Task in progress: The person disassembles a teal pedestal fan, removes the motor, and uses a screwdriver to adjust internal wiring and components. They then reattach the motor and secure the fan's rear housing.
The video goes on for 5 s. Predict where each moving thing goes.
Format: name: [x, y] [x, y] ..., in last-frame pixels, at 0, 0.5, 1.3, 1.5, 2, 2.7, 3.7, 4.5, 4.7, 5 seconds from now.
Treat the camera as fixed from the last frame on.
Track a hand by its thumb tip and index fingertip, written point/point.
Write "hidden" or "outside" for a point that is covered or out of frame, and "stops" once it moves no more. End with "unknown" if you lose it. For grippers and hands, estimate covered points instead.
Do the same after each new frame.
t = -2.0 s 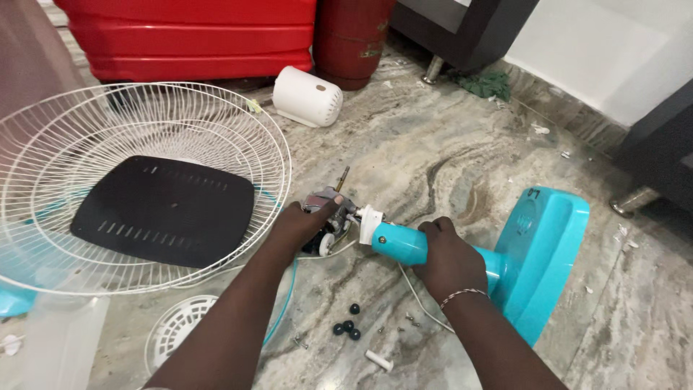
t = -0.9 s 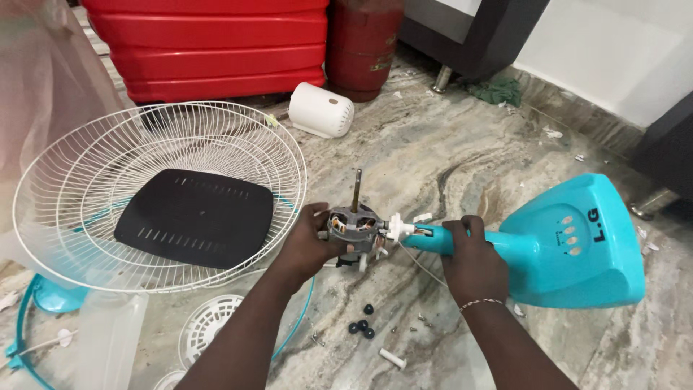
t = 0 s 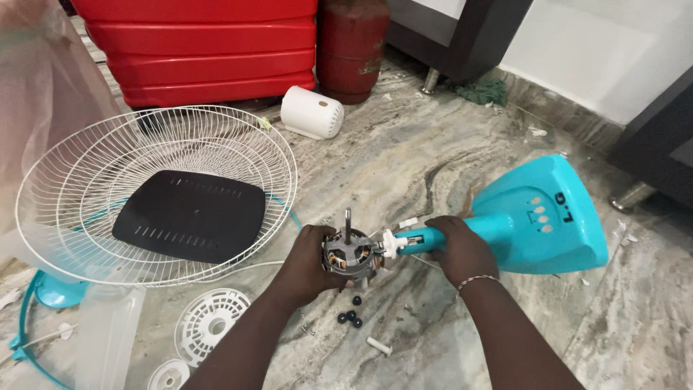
teal fan stand with motor: [468, 234] [472, 239] [476, 246] [474, 243] [474, 241] [478, 242] [475, 242] [472, 239] stops
left hand: [350, 288]/[334, 234] [344, 278]/[339, 225] [346, 278]/[344, 224] [348, 277]/[344, 223] [347, 275]/[346, 223] [352, 272]/[346, 225] [421, 207]/[406, 215] [417, 219]/[406, 216] [416, 219]/[407, 216] [413, 217]/[393, 219]
right hand: [427, 255]/[426, 220] [423, 254]/[428, 234] [404, 231]/[420, 233] [411, 229]/[422, 231] [438, 231]/[414, 221] [428, 226]/[421, 219] [432, 254]/[431, 233] stops

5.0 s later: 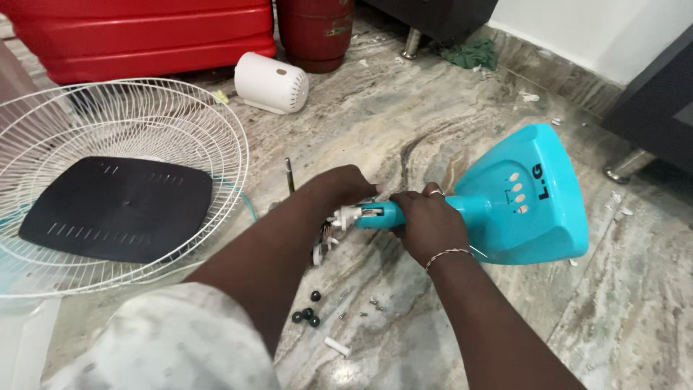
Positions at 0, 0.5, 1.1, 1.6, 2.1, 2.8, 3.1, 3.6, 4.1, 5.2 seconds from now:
left hand: [380, 192]/[359, 194] [380, 193]/[369, 195] [380, 186]/[368, 194] [373, 190]/[378, 199] [383, 193]/[352, 196] [377, 194]/[365, 205] [377, 190]/[354, 195] [357, 203]/[379, 200] [377, 189]/[352, 193] [372, 177]/[352, 189]

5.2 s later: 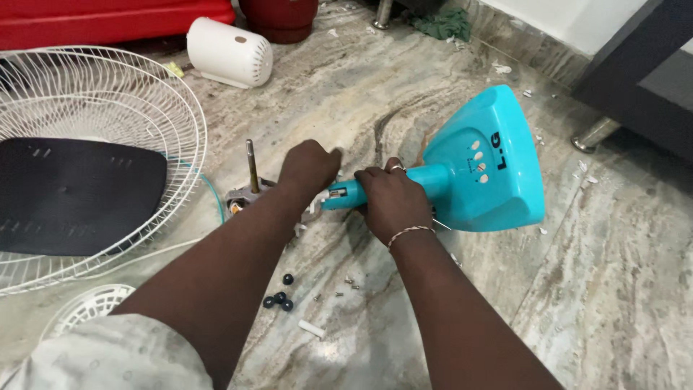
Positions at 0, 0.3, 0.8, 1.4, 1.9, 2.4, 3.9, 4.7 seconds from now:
teal fan stand with motor: [403, 185] [403, 186] [403, 185] [399, 186] [394, 188] [397, 189] [388, 197] [376, 183]
round white slotted motor cover: [92, 311] [92, 311] [92, 311] [92, 311] [92, 311] [92, 311] [114, 333] [130, 202]
left hand: [341, 154]/[321, 167] [335, 158]/[331, 164] [342, 164]/[324, 176] [299, 222]/[311, 206] [259, 202]/[249, 179] [267, 209]/[249, 183] [121, 304]/[159, 277] [123, 203]/[103, 190]
right hand: [361, 209]/[358, 180] [361, 210]/[358, 180] [360, 209]/[356, 178] [356, 202]/[354, 179] [362, 213]/[355, 172] [355, 224]/[325, 190] [257, 237]/[261, 187] [289, 248]/[285, 189]

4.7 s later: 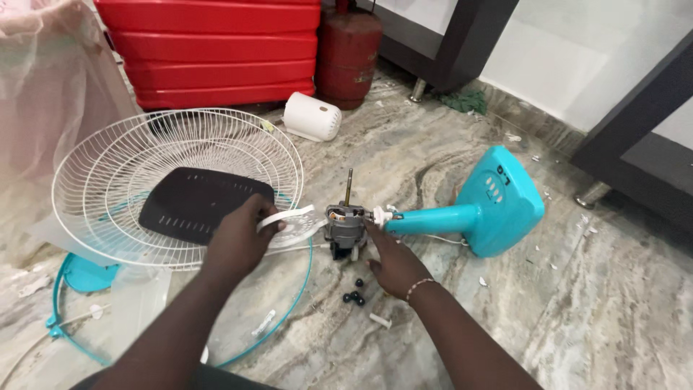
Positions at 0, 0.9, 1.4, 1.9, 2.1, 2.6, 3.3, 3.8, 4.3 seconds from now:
teal fan stand with motor: [439, 221] [418, 187] [421, 190] [431, 200] [440, 210] [452, 218] [450, 225] stops
round white slotted motor cover: [290, 224] [337, 198] [388, 179] [386, 181] [384, 182] [389, 178] [352, 205] [347, 222] [346, 223]
left hand: [285, 224]/[271, 215] [329, 200]/[324, 190] [353, 202]/[322, 184] [357, 215]/[334, 185] [357, 226]/[341, 192] [369, 244]/[347, 215] [367, 244]/[351, 201] [366, 247]/[342, 211] [364, 248]/[339, 209]
right hand: [372, 265]/[369, 222] [350, 219]/[359, 193] [398, 193]/[404, 181] [397, 193]/[400, 178] [395, 194]/[397, 180] [395, 208]/[405, 188] [378, 222]/[373, 196] [378, 217]/[363, 209] [341, 239]/[346, 202]

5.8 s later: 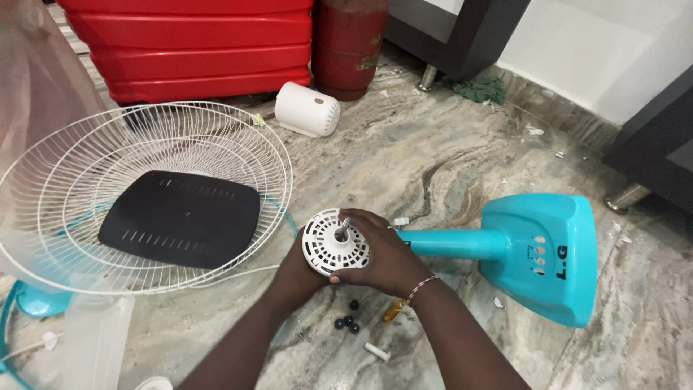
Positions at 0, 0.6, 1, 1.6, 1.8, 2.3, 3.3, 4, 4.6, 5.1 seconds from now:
left hand: [348, 274]/[329, 224] [332, 227]/[329, 221] [331, 221]/[329, 225] [326, 217]/[337, 223] [325, 215]/[336, 223] [327, 211]/[339, 222] [331, 211]/[339, 225] [338, 218]/[334, 224] stops
right hand: [334, 283]/[341, 218] [343, 279]/[342, 222] [336, 280]/[354, 210] stops

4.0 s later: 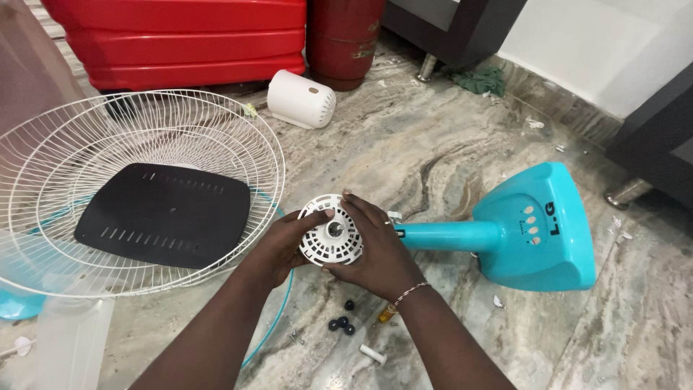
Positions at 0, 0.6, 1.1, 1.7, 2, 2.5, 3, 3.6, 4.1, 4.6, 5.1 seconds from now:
left hand: [327, 213]/[324, 220] [327, 213]/[324, 220] [326, 213]/[324, 223] [327, 212]/[326, 221] [329, 216]/[324, 222] [328, 216]/[324, 222] [329, 216]/[322, 223] [329, 217]/[324, 222] [327, 216]/[321, 224] [331, 222]/[328, 219] [330, 228]/[325, 215]

